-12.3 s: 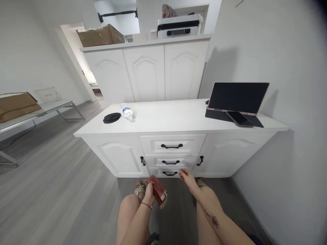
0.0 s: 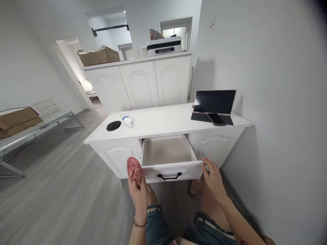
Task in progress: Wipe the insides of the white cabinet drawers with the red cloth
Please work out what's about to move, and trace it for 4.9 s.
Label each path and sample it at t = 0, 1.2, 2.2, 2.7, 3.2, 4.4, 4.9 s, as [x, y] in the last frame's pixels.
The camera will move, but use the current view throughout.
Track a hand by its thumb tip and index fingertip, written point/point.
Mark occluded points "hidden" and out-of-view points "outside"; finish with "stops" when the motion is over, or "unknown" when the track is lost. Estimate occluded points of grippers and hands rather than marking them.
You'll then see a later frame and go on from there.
red cloth: [134, 170] [183, 166] [162, 176] [152, 182] [145, 175] [191, 164] [151, 162]
left hand: [141, 175]/[135, 168] [193, 176]/[192, 163] unknown
right hand: [203, 167]/[201, 159] [206, 158]/[201, 158] [204, 158]/[201, 159] [204, 158]/[201, 159] [204, 158]/[201, 158] [206, 150]/[199, 154] [203, 154]/[199, 154]

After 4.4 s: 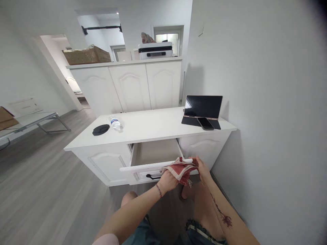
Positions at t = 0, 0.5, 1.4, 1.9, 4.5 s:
red cloth: [180, 170] [139, 169] [140, 181] [140, 188] hidden
white drawer with black handle: [158, 172] [158, 172] [154, 167] [154, 161] [149, 147]
left hand: [182, 178]/[188, 167] [142, 181]/[147, 169] unknown
right hand: [195, 155]/[189, 159] [192, 159]/[188, 159] [158, 176]/[156, 174] [157, 167]/[155, 167] [170, 189]/[167, 180]

